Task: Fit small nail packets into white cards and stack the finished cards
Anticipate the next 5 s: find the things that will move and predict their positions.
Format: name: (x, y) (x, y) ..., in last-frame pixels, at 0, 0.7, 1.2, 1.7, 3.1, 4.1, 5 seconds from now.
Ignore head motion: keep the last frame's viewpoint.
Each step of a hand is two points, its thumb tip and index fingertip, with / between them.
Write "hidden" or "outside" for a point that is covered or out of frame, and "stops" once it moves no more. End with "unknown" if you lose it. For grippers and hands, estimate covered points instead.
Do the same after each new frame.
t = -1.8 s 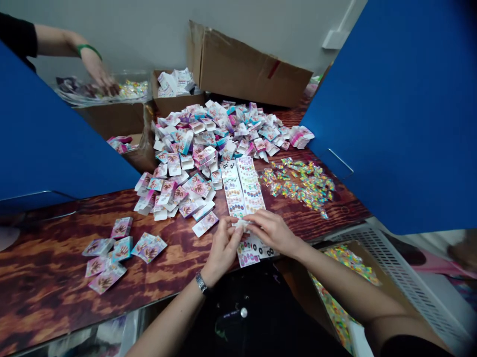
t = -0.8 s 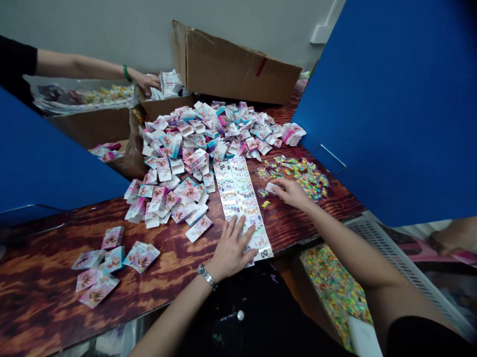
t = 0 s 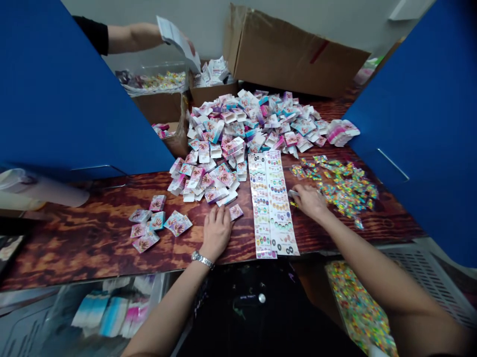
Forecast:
folded nail sticker sheet: (293, 193) (265, 209) (256, 214) hidden hidden hidden hidden
white and purple card box: (233, 213) (238, 209) (242, 216) (250, 221) (254, 224) (253, 219) (202, 221)
small colorful nail packet: (294, 202) hidden hidden (261, 222) hidden hidden hidden
left hand: (231, 222)/(230, 209) (238, 207)/(235, 193) (249, 222)/(241, 208) (250, 228)/(249, 211) (254, 228)/(257, 210) (250, 227)/(251, 206) (208, 228)/(197, 208)
right hand: (294, 193)/(294, 192) (276, 214)/(267, 205) (265, 222)/(254, 217) (264, 225)/(257, 220) (265, 221)/(259, 216) (258, 219)/(254, 216) (260, 227)/(255, 205)

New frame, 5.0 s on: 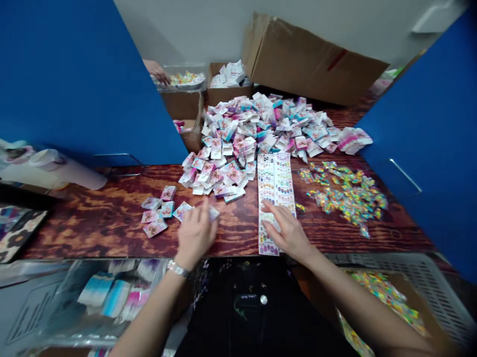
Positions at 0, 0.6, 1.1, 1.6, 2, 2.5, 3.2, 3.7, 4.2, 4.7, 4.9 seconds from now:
folded nail sticker sheet: (271, 217) (288, 213) (274, 219) (263, 216) (270, 217) (302, 206) (295, 198) (255, 209) hidden hidden hidden
white and purple card box: (211, 212) (162, 212) stops
white and purple card box: hidden hidden hidden hidden hidden hidden (225, 191) (245, 212) (251, 214) (255, 215) (256, 215)
left hand: (216, 219)/(208, 198) (261, 221)/(260, 213) (268, 210)/(272, 211) (265, 230)/(270, 213) (273, 221)/(273, 223) (249, 211)/(250, 207) (230, 200)/(231, 189) (248, 221)/(245, 206) (249, 222)/(251, 206) (253, 222)/(255, 206) (253, 222)/(255, 205)
right hand: (267, 221)/(264, 200) (288, 202)/(285, 196) (287, 218)/(281, 211) (271, 229)/(262, 222) (277, 225)/(273, 217) (303, 206)/(301, 205) (302, 203)/(301, 194) (266, 210)/(255, 209) (262, 212)/(255, 206) (263, 212)/(263, 210) (264, 215)/(261, 211)

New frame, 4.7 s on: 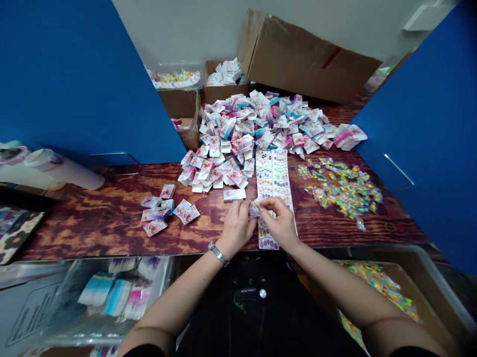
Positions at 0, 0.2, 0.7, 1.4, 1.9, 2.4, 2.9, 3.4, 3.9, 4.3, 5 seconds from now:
folded nail sticker sheet: hidden hidden hidden hidden hidden hidden hidden (283, 208) (262, 218) (252, 213) (315, 190)
white and purple card box: (253, 210) (254, 210) (256, 213) (253, 213) (254, 211) (254, 214) (226, 212) (174, 207) stops
left hand: (252, 218)/(253, 202) (252, 217)/(253, 201) (256, 219)/(259, 205) (250, 219)/(253, 199) (251, 218)/(250, 198) (249, 220)/(251, 201) (224, 218)/(223, 197) (233, 216)/(231, 204) (262, 211)/(265, 210) (254, 216)/(256, 208) (250, 207)/(250, 200)
right hand: (261, 207)/(261, 205) (262, 210)/(259, 207) (265, 212)/(259, 205) (260, 213)/(256, 207) (261, 220)/(253, 205) (259, 217)/(256, 206) (262, 216)/(257, 196) (282, 196)/(279, 187) (272, 217)/(265, 212) (261, 228)/(252, 219) (314, 195)/(312, 192)

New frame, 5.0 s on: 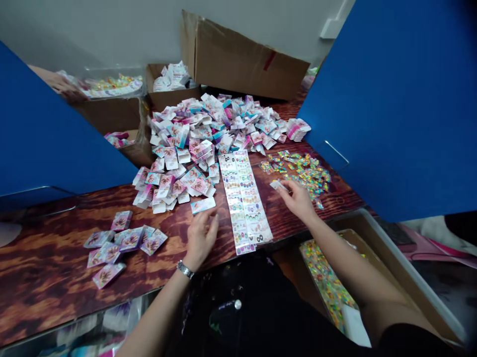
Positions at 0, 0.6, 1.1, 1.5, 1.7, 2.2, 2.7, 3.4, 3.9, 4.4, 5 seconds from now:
folded nail sticker sheet: (277, 185) (275, 194) (262, 191) (266, 189) (256, 190) (232, 218) hidden hidden hidden hidden hidden
white and teal card box: (203, 205) (207, 204) (210, 210) (212, 216) (216, 224) (220, 231) (219, 235) (225, 229) (225, 226) (228, 228) (229, 230)
small colorful nail packet: hidden (263, 191) (263, 198) (255, 204) (249, 208) (230, 222) (225, 224) (228, 219) hidden hidden hidden
left hand: (219, 218)/(218, 209) (210, 212)/(209, 201) (212, 216)/(207, 203) (217, 222)/(213, 208) (214, 220)/(222, 216) (214, 218)/(226, 224) (218, 220)/(221, 224) (228, 235)/(224, 217) (226, 232)/(224, 214) (227, 234)/(226, 216) (227, 236)/(228, 217)
right hand: (277, 190)/(275, 188) (280, 191)/(279, 191) (261, 192)/(263, 190) (265, 190)/(268, 190) (258, 196)/(258, 189) (240, 224)/(233, 226) (237, 228)/(227, 229) (230, 220)/(232, 214) (235, 225)/(229, 221) (231, 224)/(228, 213) (232, 223)/(228, 217)

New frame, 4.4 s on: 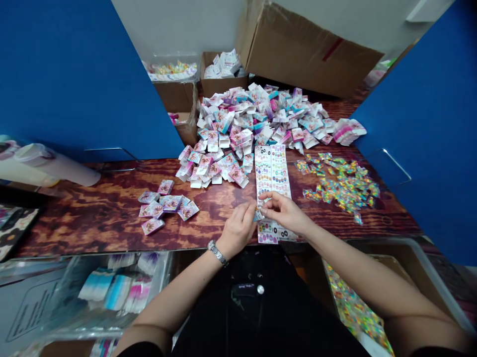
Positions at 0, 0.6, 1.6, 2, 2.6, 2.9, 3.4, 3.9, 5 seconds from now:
folded nail sticker sheet: hidden hidden hidden hidden hidden hidden hidden (281, 205) (254, 212)
white and teal card box: (259, 213) (259, 215) (258, 214) (256, 214) (255, 212) (255, 213) (224, 207) (199, 213) (199, 213)
left hand: (255, 219)/(258, 202) (255, 221)/(259, 203) (257, 220)/(260, 205) (255, 219)/(256, 200) (255, 217)/(251, 195) (254, 217)/(249, 196) (226, 211)/(222, 191) (254, 213)/(254, 208) (248, 201)/(256, 206)
right hand: (261, 210)/(260, 199) (262, 210)/(259, 203) (263, 211)/(263, 199) (258, 210)/(257, 206) (261, 216)/(255, 203) (260, 217)/(256, 202) (265, 205)/(261, 184) (282, 191)/(277, 187) (261, 227)/(253, 221)

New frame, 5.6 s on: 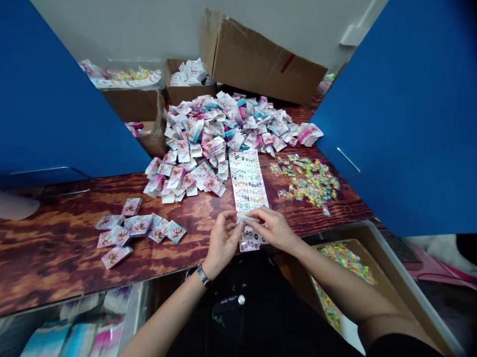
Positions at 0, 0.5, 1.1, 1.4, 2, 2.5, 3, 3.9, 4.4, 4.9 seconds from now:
folded nail sticker sheet: (244, 219) (290, 200) (285, 203) (285, 213) (288, 203) (279, 202) (238, 215) hidden hidden hidden
white and pink card box: (214, 184) (214, 184) (214, 184) (214, 184) (214, 184) (205, 183) (224, 219) (230, 224) (235, 224) (235, 224)
small colorful nail packet: hidden hidden hidden hidden (293, 201) (274, 197) (239, 216) (239, 217) (238, 215) hidden
left hand: (241, 223)/(236, 215) (237, 224)/(236, 222) (237, 226)/(237, 224) (238, 226)/(237, 225) (231, 218)/(232, 214) (214, 192)/(218, 184) (230, 225)/(230, 210) (233, 231)/(232, 218) (234, 230)/(235, 214) (232, 228)/(234, 213)
right hand: (253, 218)/(249, 215) (292, 202)/(292, 202) (287, 204)/(286, 204) (287, 214)/(286, 213) (289, 205)/(289, 200) (283, 207)/(281, 203) (250, 214)/(240, 215) (247, 222)/(239, 220) (242, 219)/(241, 215) (240, 221)/(239, 216)

